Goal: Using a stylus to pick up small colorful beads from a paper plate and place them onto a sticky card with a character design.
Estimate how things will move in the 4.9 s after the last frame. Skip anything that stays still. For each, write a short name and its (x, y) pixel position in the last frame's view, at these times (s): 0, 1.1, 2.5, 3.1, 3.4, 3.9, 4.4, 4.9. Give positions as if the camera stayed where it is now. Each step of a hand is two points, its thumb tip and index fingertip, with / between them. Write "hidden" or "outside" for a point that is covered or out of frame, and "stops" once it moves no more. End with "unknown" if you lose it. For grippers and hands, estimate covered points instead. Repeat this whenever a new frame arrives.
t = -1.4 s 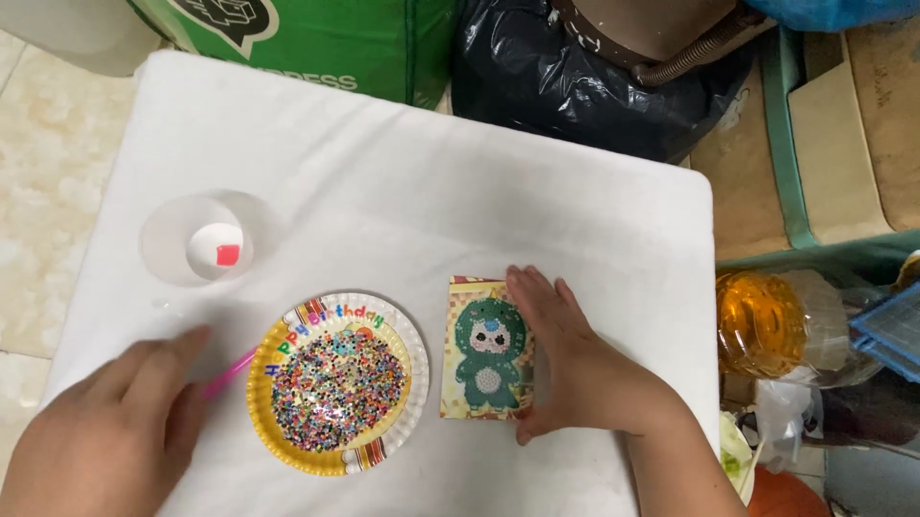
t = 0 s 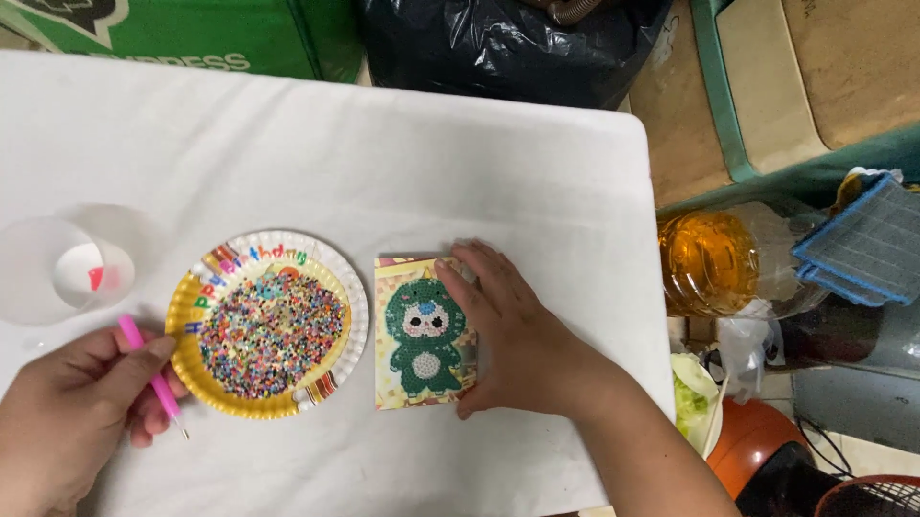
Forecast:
pink stylus pen: (152, 373) (161, 316) (228, 301) (216, 296) (349, 299) (394, 286) (398, 289) (335, 258)
left hand: (166, 344)/(174, 377) (187, 330)/(187, 312) (256, 315)/(250, 300) (247, 312)/(243, 296) (370, 318)/(367, 302) (407, 305)/(404, 290) (410, 304)/(407, 292) (371, 277)/(369, 261)

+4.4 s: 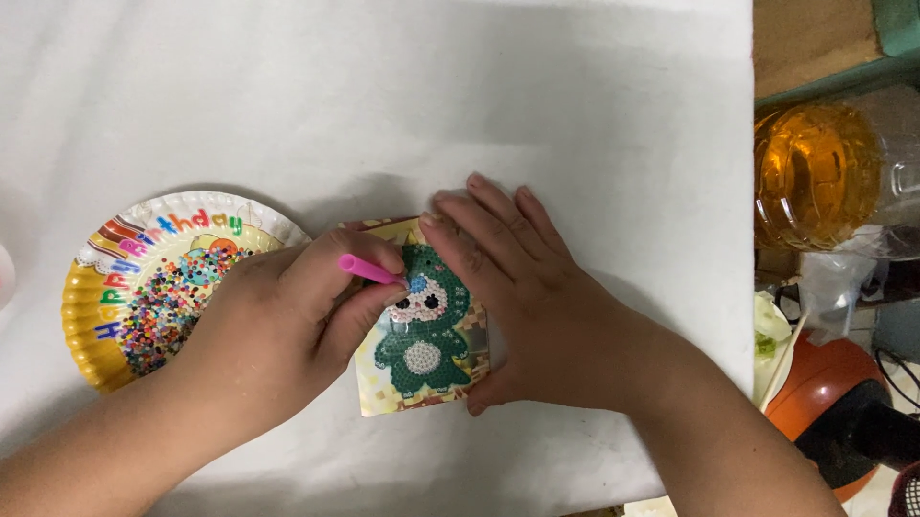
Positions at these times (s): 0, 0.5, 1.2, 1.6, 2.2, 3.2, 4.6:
pink stylus pen: (372, 271) (244, 251) (355, 268) (383, 286) (381, 278) (347, 257) (345, 255)
left hand: (393, 289)/(387, 272) (315, 271)/(309, 245) (384, 296)/(377, 277) (401, 300)/(392, 282) (400, 294)/(391, 281) (379, 271)/(364, 263) (369, 270)/(353, 249)
right hand: (468, 416)/(427, 225) (468, 417)/(429, 225) (444, 420)/(414, 283) (455, 422)/(423, 279) (453, 418)/(428, 285) (416, 298)/(426, 275) (413, 279)/(419, 261)

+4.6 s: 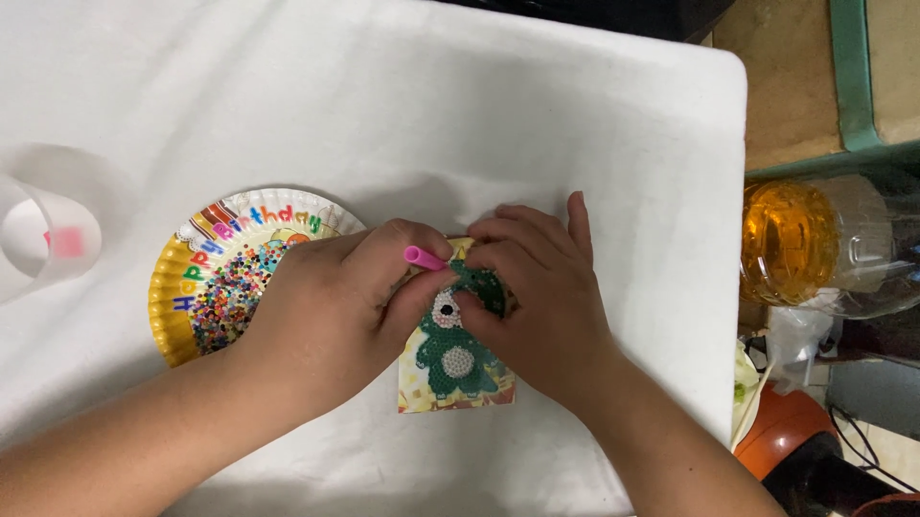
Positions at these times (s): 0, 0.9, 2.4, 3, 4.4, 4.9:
right hand: (461, 289)/(472, 273) (470, 281)/(472, 268) (469, 273)/(473, 268) (471, 278)/(476, 269) (468, 284)/(475, 272) (475, 276)/(475, 269)

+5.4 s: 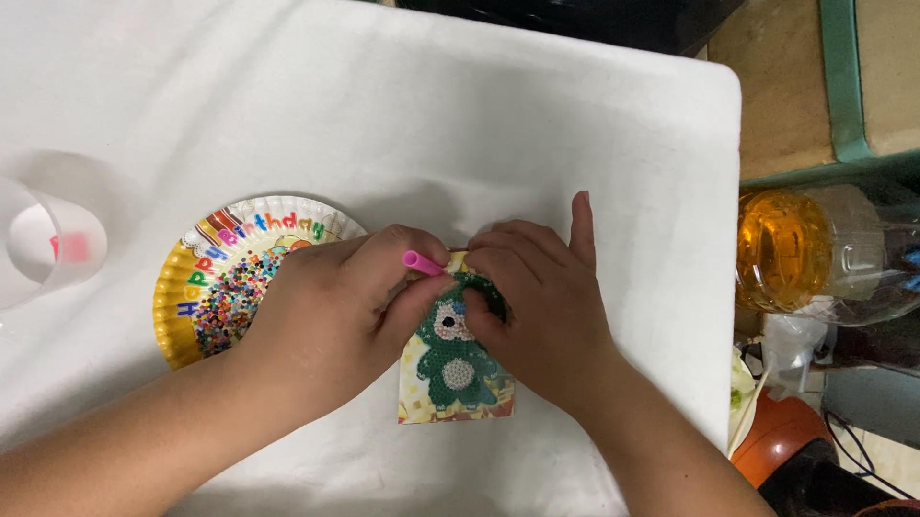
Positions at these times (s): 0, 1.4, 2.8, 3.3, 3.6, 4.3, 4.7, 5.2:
right hand: (476, 284)/(473, 273) (471, 296)/(469, 274) (469, 291)/(472, 269) (479, 265)/(479, 275) (479, 282)/(478, 275) (473, 256)/(473, 268) (469, 287)/(472, 268) (470, 291)/(463, 265)

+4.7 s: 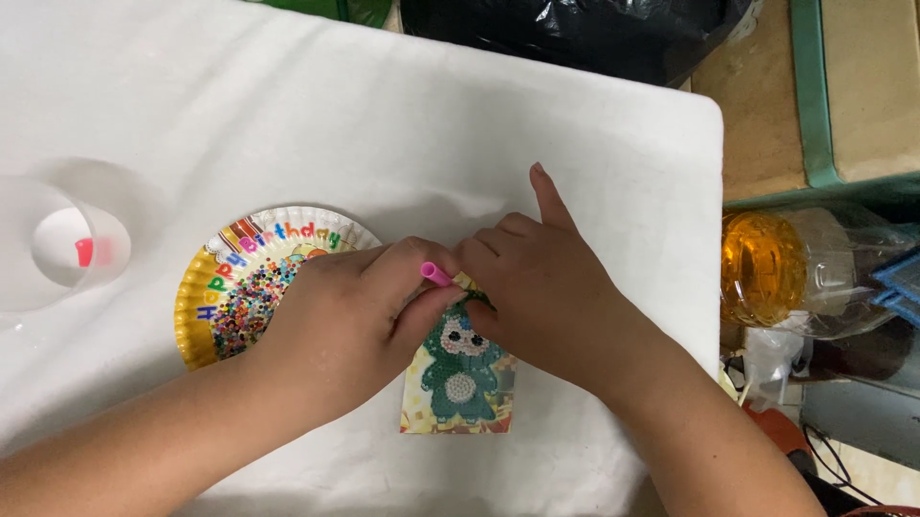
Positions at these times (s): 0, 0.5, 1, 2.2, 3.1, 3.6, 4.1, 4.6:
pink stylus pen: (437, 274) (437, 274) (438, 277) (414, 260) (381, 424) (402, 455) (315, 505) (222, 450)
card with green character design: (460, 350) (460, 350) (460, 350) (460, 350) (459, 365) (470, 386) (402, 400) (343, 458)
left hand: (447, 286)/(444, 275) (448, 287)/(442, 275) (448, 288)/(440, 279) (432, 278)/(421, 263) (393, 446)/(378, 487) (410, 472)/(389, 509) outside/(345, 512) (220, 487)/(239, 468)
right hand: (476, 296)/(479, 278) (476, 299)/(470, 274) (478, 266)/(476, 272) (502, 272)/(492, 268) (526, 397)/(528, 376) (530, 414)/(540, 392) (482, 437)/(498, 404) (427, 457)/(429, 452)

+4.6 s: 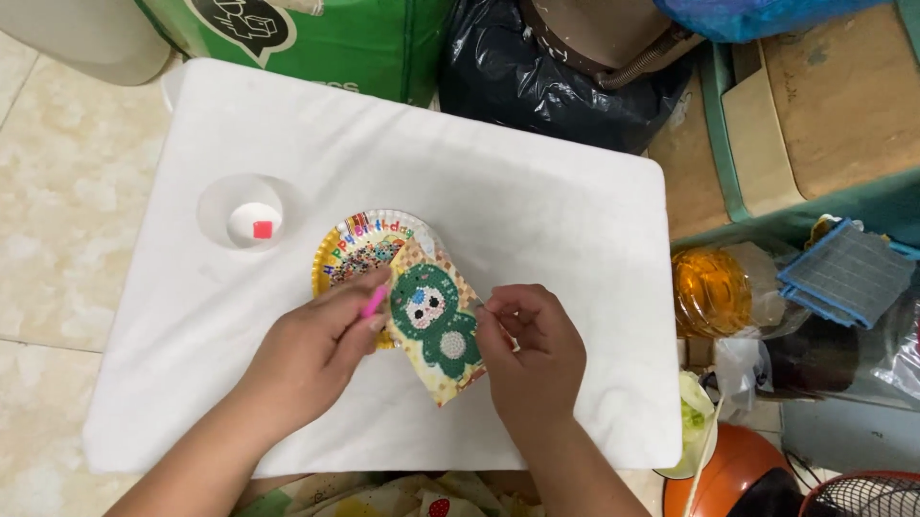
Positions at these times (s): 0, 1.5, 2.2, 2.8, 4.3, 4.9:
pink stylus pen: (372, 303) hidden (367, 219) (359, 212) (347, 225) (351, 232)
card with green character design: (436, 320) (486, 310) stops
left hand: (373, 319)/(376, 320) (378, 234)/(394, 254) (383, 224)/(390, 228) (370, 225)/(374, 220) (364, 243)/(359, 246) (365, 247)/(365, 250)
right hand: (487, 315)/(491, 304) (554, 281)/(549, 273) (532, 241)/(525, 238) stops

